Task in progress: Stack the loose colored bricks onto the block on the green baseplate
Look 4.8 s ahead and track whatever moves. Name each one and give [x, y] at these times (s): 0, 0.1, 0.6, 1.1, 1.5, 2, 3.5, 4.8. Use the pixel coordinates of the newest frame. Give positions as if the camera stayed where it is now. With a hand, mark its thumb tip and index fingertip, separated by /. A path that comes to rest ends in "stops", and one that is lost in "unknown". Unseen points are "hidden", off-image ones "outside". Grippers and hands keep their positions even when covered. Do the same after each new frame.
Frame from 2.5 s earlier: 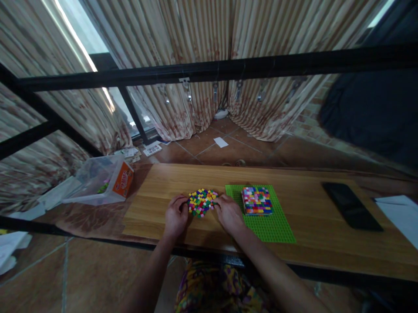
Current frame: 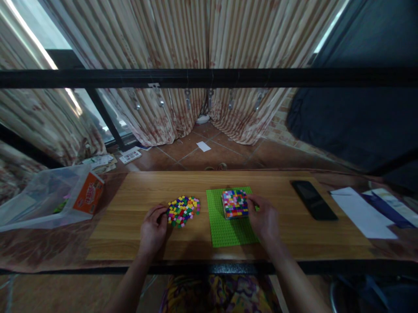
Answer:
small green toy brick: hidden hidden hidden hidden hidden hidden [198, 208] [246, 198]
right hand: [249, 200]/[246, 198] [250, 199]/[248, 197] [245, 196]/[245, 194] [248, 197]/[247, 194] [202, 216]/[197, 212] [201, 213]/[197, 211] [200, 213]/[196, 205] [248, 198]/[246, 199]

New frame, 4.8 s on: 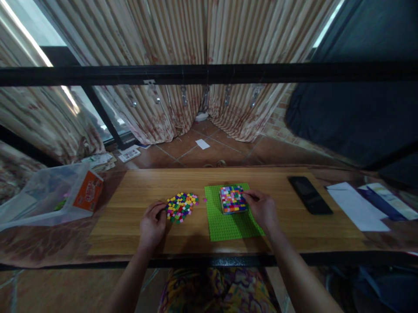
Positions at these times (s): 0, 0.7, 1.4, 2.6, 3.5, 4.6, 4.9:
small green toy brick: [243, 194] [245, 193] [219, 196] [228, 194] [231, 189] hidden hidden
right hand: [245, 194]/[243, 195] [246, 193]/[243, 193] [221, 199]/[216, 199] [232, 197]/[228, 196] [233, 192]/[231, 189] [240, 188]/[239, 186] [209, 203]/[205, 202]

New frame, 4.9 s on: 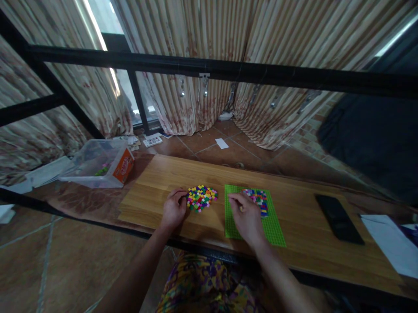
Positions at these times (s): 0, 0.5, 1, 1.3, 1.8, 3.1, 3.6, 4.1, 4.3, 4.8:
small colored toy brick: hidden hidden hidden hidden [214, 198] [250, 197] [250, 197] hidden hidden hidden
right hand: [233, 199]/[227, 197] [214, 199]/[212, 198] [216, 203]/[212, 201] [216, 201]/[212, 195] [218, 203]/[213, 202] [255, 200]/[251, 199] [254, 198]/[252, 198] [254, 198]/[252, 199] [245, 199]/[242, 197] [214, 195]/[210, 195]

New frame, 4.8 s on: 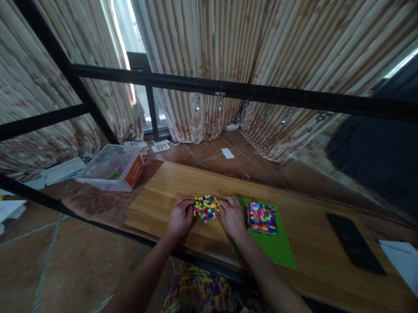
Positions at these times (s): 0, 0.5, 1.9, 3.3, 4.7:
small colored toy brick: hidden [223, 209] [260, 209] hidden hidden
right hand: [221, 205]/[216, 205] [226, 212]/[221, 211] [263, 211]/[258, 209] [248, 208]/[245, 203] [255, 221]/[248, 215]

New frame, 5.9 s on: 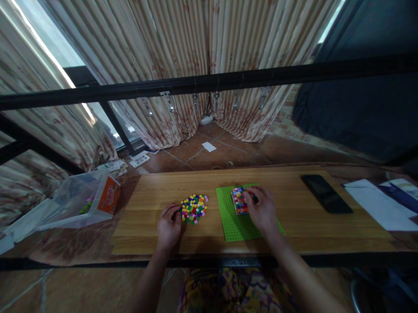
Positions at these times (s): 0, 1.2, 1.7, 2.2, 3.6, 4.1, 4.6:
right hand: [245, 193]/[245, 190] [223, 200]/[217, 196] [203, 203]/[198, 203] [203, 206]/[201, 207] [242, 200]/[240, 197] [235, 198]/[235, 196] [234, 198]/[235, 193]

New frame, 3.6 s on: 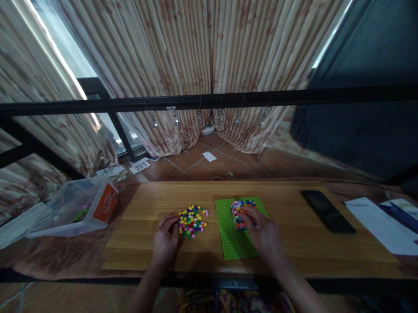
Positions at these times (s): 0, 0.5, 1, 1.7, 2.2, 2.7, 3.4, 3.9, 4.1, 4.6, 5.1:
light pink toy brick: [206, 212] [206, 212] [206, 212] [206, 212] [206, 212] [206, 212] [206, 212] [206, 212] [205, 213] [216, 219] [236, 205]
right hand: [243, 214]/[241, 210] [235, 211]/[235, 209] [234, 211]/[236, 206] [236, 208]/[233, 199] [234, 205]/[237, 198] [237, 204]/[238, 199] [238, 205]/[236, 200] [208, 214]/[207, 213] [207, 215]/[204, 213] [218, 222]/[213, 220] [242, 210]/[235, 206]

